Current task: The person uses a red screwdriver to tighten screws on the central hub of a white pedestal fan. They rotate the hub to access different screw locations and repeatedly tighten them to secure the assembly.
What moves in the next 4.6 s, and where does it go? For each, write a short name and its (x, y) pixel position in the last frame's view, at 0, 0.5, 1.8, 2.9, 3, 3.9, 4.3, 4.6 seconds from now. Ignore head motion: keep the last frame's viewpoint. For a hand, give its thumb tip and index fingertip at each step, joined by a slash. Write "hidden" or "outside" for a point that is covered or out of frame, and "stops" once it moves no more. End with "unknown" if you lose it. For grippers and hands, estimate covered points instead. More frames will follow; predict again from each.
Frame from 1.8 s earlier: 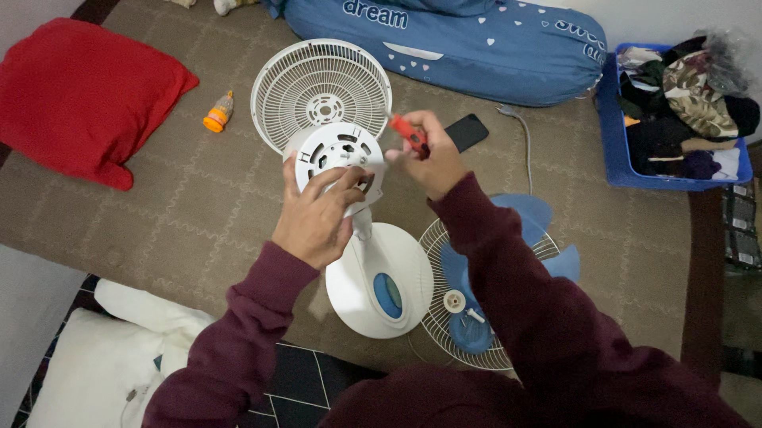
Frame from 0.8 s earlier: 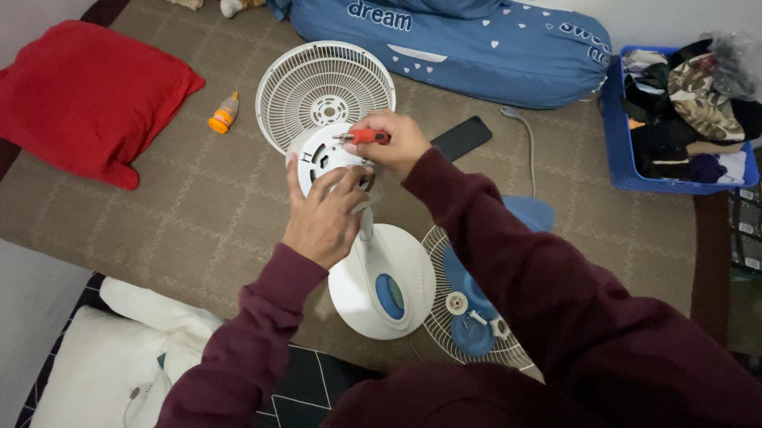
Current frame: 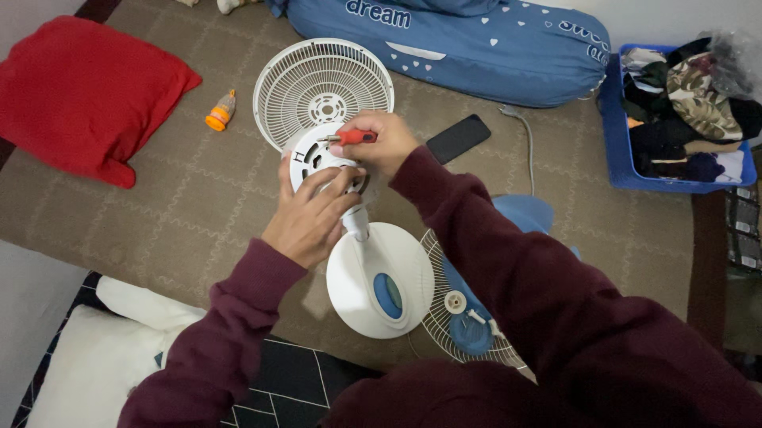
red screwdriver: (350, 138) (349, 138) (349, 119) (348, 117) (348, 116) (360, 116) (375, 117) (370, 121)
white pedestal fan with motor hub: (327, 162) (325, 161) (331, 171) (333, 167) (332, 166) (334, 169) (339, 176) (338, 178)
left hand: (340, 222)/(354, 199) (339, 220)/(354, 199) (328, 201)/(341, 199) (344, 170)/(309, 131) (343, 170)/(307, 131) (358, 172)/(314, 131) (348, 243)/(318, 123) (344, 240)/(311, 125)
right hand: (336, 151)/(340, 144) (335, 152)/(340, 141) (335, 132)/(330, 128) (332, 128)/(325, 126) (335, 128)/(328, 125) (344, 126)/(337, 124) (358, 126)/(351, 120) (355, 127)/(344, 125)

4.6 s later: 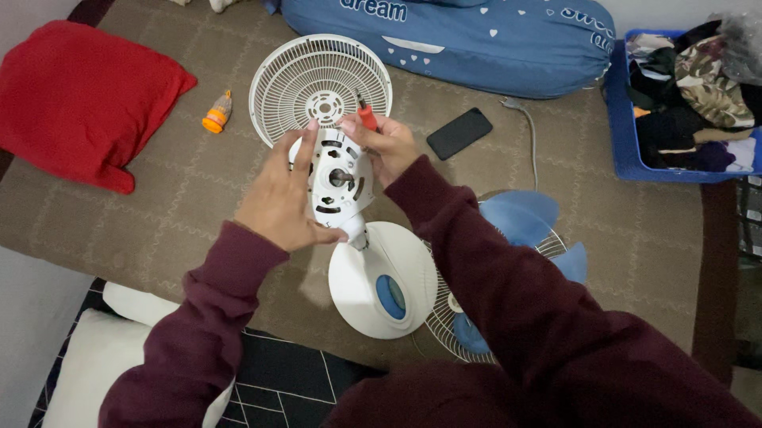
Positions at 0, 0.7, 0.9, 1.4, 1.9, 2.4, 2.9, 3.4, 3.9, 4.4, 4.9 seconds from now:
red screwdriver: (367, 117) (365, 125) (346, 144) (340, 144) (337, 138) (340, 131) (350, 144) (343, 150) (332, 153) (335, 150) (339, 143)
left hand: (344, 239)/(306, 123) (335, 229)/(313, 117) (334, 228)/(309, 114) (338, 223)/(293, 111) (338, 222)/(288, 112) (339, 222)/(291, 112) (342, 224)/(293, 111) (343, 223)/(296, 112) (343, 224)/(302, 110) (345, 225)/(299, 112) (327, 165)/(309, 123)
right hand: (352, 124)/(341, 121) (349, 136)/(343, 131) (331, 159)/(333, 150) (325, 156)/(329, 145) (323, 153)/(329, 145) (323, 152)/(337, 138) (353, 158)/(349, 138) (348, 167)/(342, 146) (335, 163)/(341, 155) (333, 154)/(348, 131) (350, 133)/(353, 116)

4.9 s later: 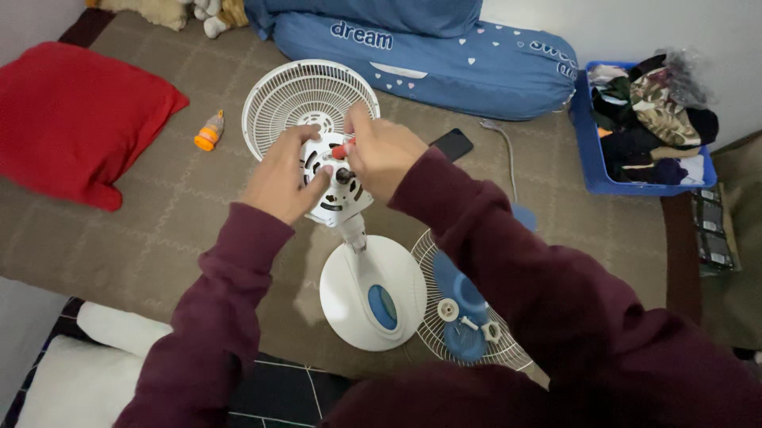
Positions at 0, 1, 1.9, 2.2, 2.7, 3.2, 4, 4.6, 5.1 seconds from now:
red screwdriver: (341, 151) (333, 138) (358, 131) (352, 139) (343, 144) (343, 145) (339, 154) stops
left hand: (327, 173)/(311, 135) (337, 161)/(329, 143) (309, 146)/(329, 133) (314, 147)/(333, 136) (315, 146)/(335, 137) (314, 147)/(335, 137) (312, 149)/(334, 132) stops
right hand: (350, 142)/(352, 128) (336, 135)/(331, 108) (367, 133)/(361, 115) (364, 141)/(354, 122) (355, 147)/(346, 130) (355, 147)/(346, 130) (331, 154)/(354, 150) (347, 166)/(338, 150) (345, 164)/(351, 143)

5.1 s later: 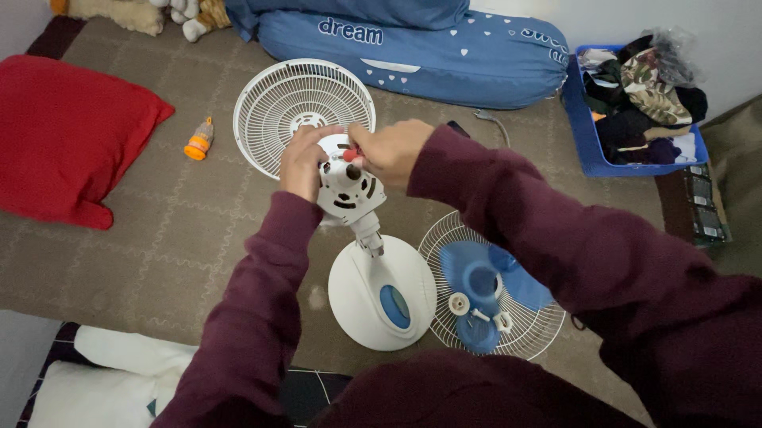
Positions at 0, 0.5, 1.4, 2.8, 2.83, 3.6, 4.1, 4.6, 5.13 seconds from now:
red screwdriver: (350, 155) (369, 161) (371, 175) (418, 158) (413, 164) (376, 219) (411, 256) (429, 218) (401, 216)
white pedestal fan with motor hub: (348, 180) (361, 184) (363, 198) (344, 186) (343, 186) (347, 211) (362, 208) (362, 212) (373, 211)
left hand: (319, 156)/(339, 134) (330, 162)/(350, 139) (363, 184)/(370, 163) (329, 173)/(329, 159) (330, 173)/(331, 160) (343, 217)/(321, 173) (362, 233)/(328, 166) (352, 220)/(329, 168) (364, 210)/(370, 170)
right hand: (357, 164)/(361, 142) (379, 161)/(385, 169) (374, 191)/(365, 171) (397, 168)/(406, 157) (393, 167)/(402, 161) (363, 204)/(365, 216) (393, 234)/(396, 241) (425, 228)/(418, 208) (398, 223)/(395, 206)

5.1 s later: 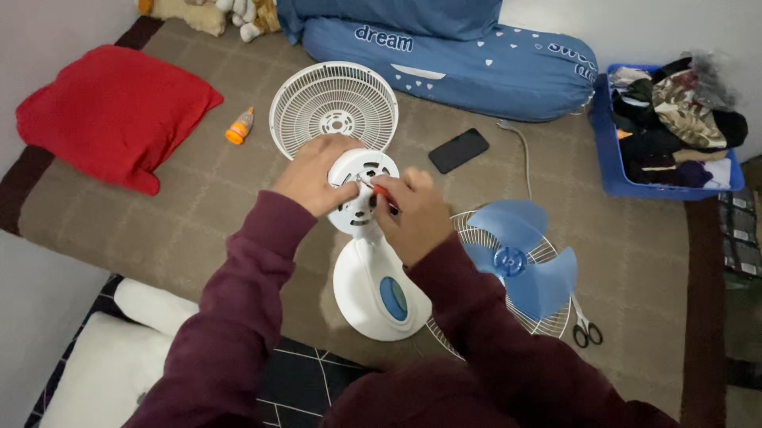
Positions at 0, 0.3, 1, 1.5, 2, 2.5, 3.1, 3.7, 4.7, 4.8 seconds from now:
red screwdriver: (382, 194) (380, 194) (373, 192) (391, 187) (408, 182) (424, 178) (394, 171) (373, 173) (378, 185) (376, 187)
left hand: (352, 188)/(361, 151) (352, 188)/(359, 147) (353, 185)/(357, 146) (356, 181)/(357, 142) (356, 188)/(365, 172) (356, 181)/(363, 169) (356, 187)/(360, 151) (361, 192)/(361, 141) (361, 194)/(372, 163) (365, 198)/(377, 176)
right hand: (379, 201)/(378, 184) (377, 202)/(374, 183) (372, 202)/(379, 177) (376, 201)/(365, 180) (377, 185)/(372, 176) (409, 181)/(417, 176) (371, 176)/(384, 176) (366, 181)/(379, 172) (380, 197)/(380, 180) (377, 197)/(374, 174)

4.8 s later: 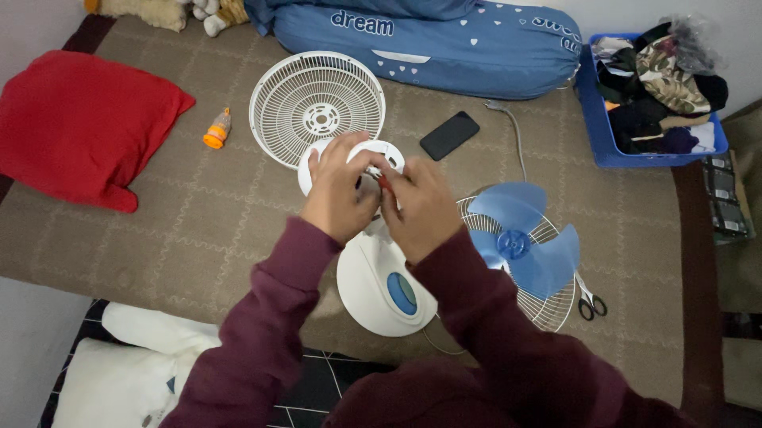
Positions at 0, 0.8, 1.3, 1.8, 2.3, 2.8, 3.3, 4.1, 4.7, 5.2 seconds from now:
red screwdriver: (385, 183) (387, 200) (388, 217) (387, 218) (377, 226) (381, 231) (375, 224) (392, 210) (335, 157) (318, 153)
left hand: (371, 194)/(383, 170) (366, 202)/(384, 188) (370, 215)/(388, 199) (367, 220)/(385, 205) (367, 232)/(383, 214) (367, 232)/(383, 214) (364, 231)/(382, 214) (376, 227)/(385, 198) (360, 168)/(351, 160) (345, 154)/(341, 143)
right hand: (386, 193)/(382, 170) (398, 219)/(425, 206) (392, 235)/(397, 236) (393, 245)/(410, 222) (378, 246)/(368, 253) (374, 252)/(389, 244) (381, 246)/(380, 243) (406, 234)/(394, 218) (376, 194)/(384, 172) (365, 172)/(365, 166)

